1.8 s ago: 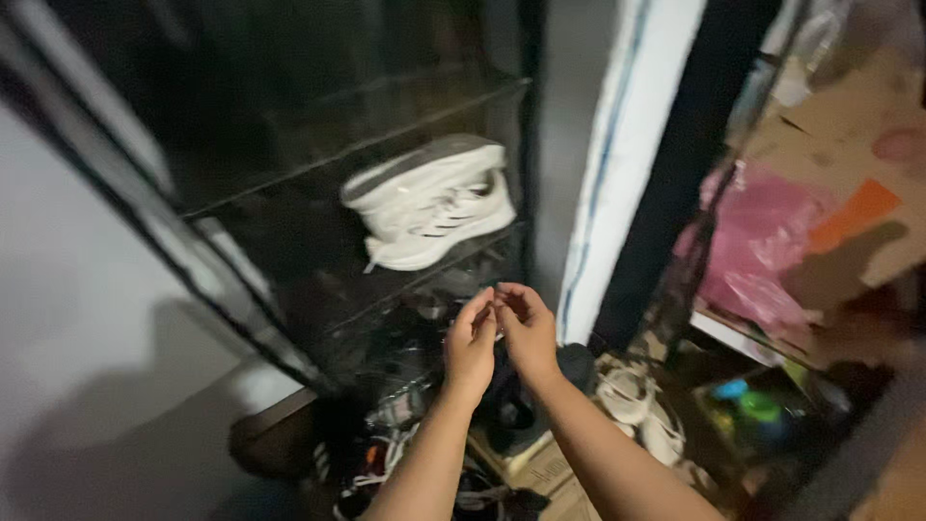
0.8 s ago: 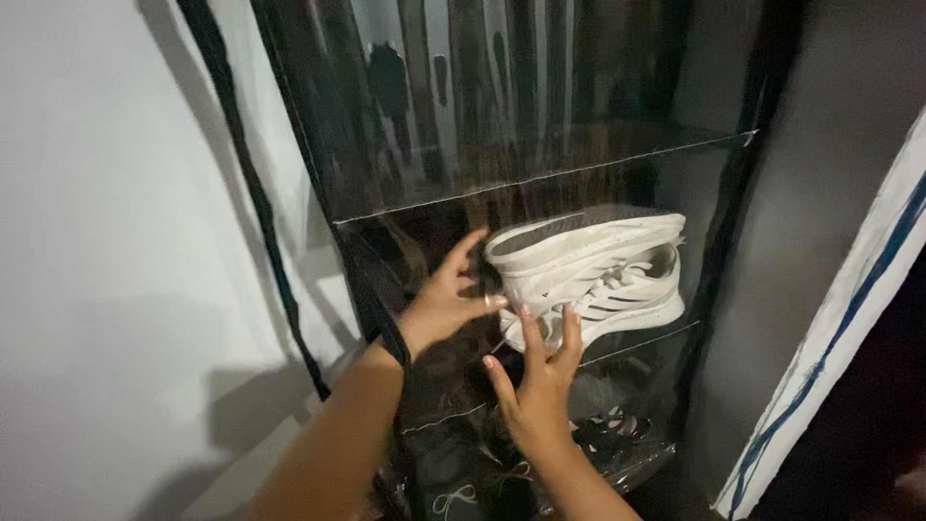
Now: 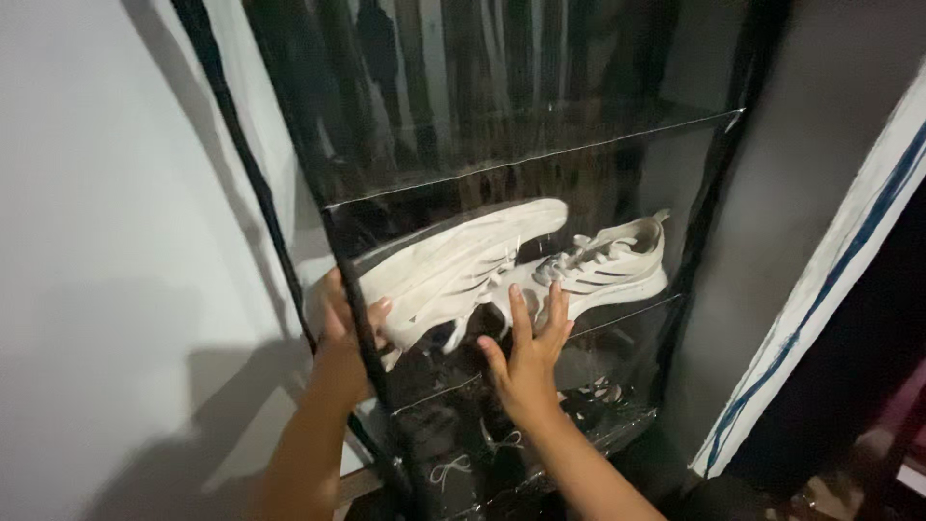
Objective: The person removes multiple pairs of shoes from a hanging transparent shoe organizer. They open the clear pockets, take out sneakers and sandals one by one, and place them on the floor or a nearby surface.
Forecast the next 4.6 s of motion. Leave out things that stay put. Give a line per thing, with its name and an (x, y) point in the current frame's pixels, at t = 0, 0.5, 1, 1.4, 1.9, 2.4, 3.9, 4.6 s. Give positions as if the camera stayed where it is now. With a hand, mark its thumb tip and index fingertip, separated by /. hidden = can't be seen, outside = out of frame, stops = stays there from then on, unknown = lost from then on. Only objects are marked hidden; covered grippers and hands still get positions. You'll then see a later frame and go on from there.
white sneaker with black stripes: (446, 272) (350, 352) (314, 431) (520, 506) outside outside outside outside
left hand: (384, 302)/(357, 270) (338, 414)/(319, 388) (367, 478)/(322, 446) outside/(444, 508) outside/(725, 453) outside outside outside/(784, 506)
right hand: (481, 338)/(516, 287) (489, 345)/(517, 293) (519, 382)/(538, 320) (667, 473)/(709, 394) outside outside outside outside/(781, 511)

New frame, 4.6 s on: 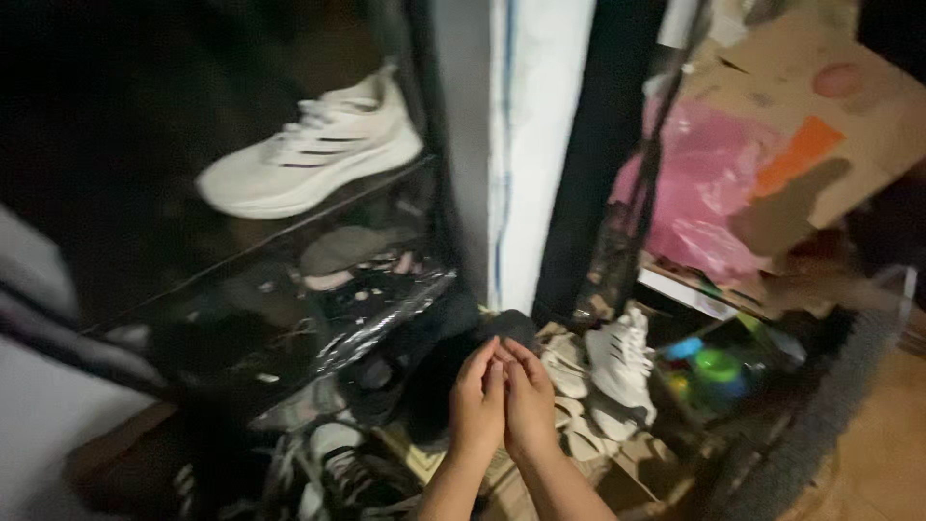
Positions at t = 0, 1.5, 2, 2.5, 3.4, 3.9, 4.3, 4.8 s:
white sneaker with black stripes: (315, 152) (315, 152) (303, 152) (211, 197) outside outside outside (255, 405)
left hand: (498, 363)/(494, 340) (101, 179)/(147, 148) (201, 177)/(213, 174) (97, 229)/(98, 229) outside (15, 463)/outside outside (315, 517)/outside
right hand: (512, 360)/(505, 343) (153, 255)/(180, 188) (158, 254)/(185, 191) (171, 260)/(197, 199) (139, 253)/(156, 182) outside (47, 519)/(62, 445) (309, 478)/(315, 415)

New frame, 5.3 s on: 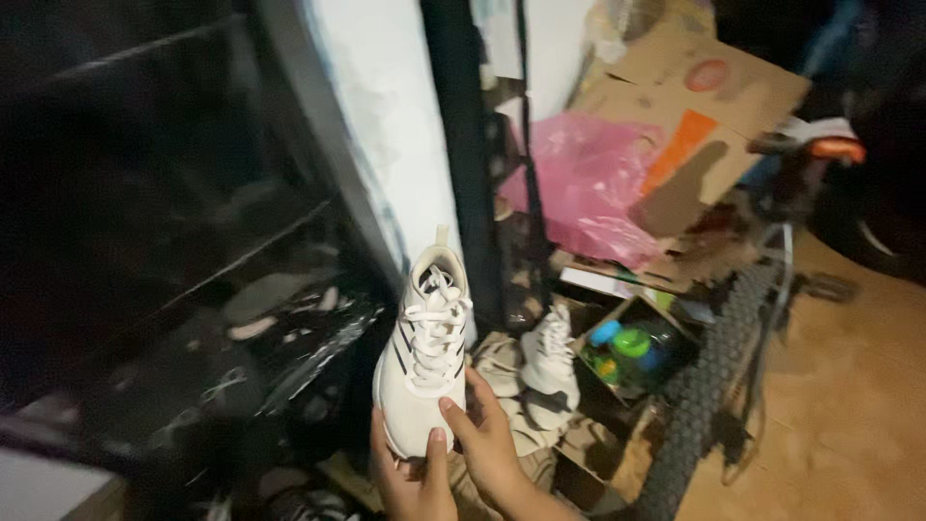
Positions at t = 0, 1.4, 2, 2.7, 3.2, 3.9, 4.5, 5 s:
white sneaker with black stripes: (424, 355) (515, 342) (508, 340) stops
black flat shoe with white bow: (126, 410) (126, 410) (126, 410) (126, 410) (137, 396) (51, 493) outside (297, 502)
left hand: (438, 437)/(380, 413) (518, 382)/(481, 360) (434, 397)/(412, 381) (70, 476)/(49, 449) (100, 404)/(65, 412) outside outside (239, 514)/(232, 520)
right hand: (443, 398)/(453, 362) (525, 369)/(521, 365) (454, 390)/(467, 373) (140, 479)/(119, 440) (110, 486)/(91, 428) (114, 503)/(119, 440) outside/(214, 502) (338, 505)/(334, 471)

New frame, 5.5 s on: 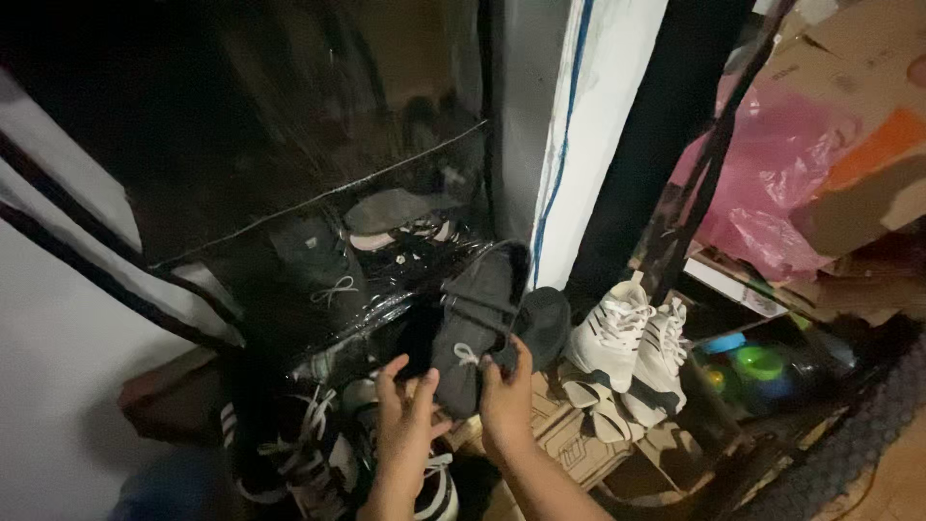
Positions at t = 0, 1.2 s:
black flat shoe with white bow: (476, 330) (603, 305)
left hand: (430, 358)/(404, 365) (584, 355)/(558, 318)
right hand: (487, 359)/(504, 339) (607, 334)/(626, 325)

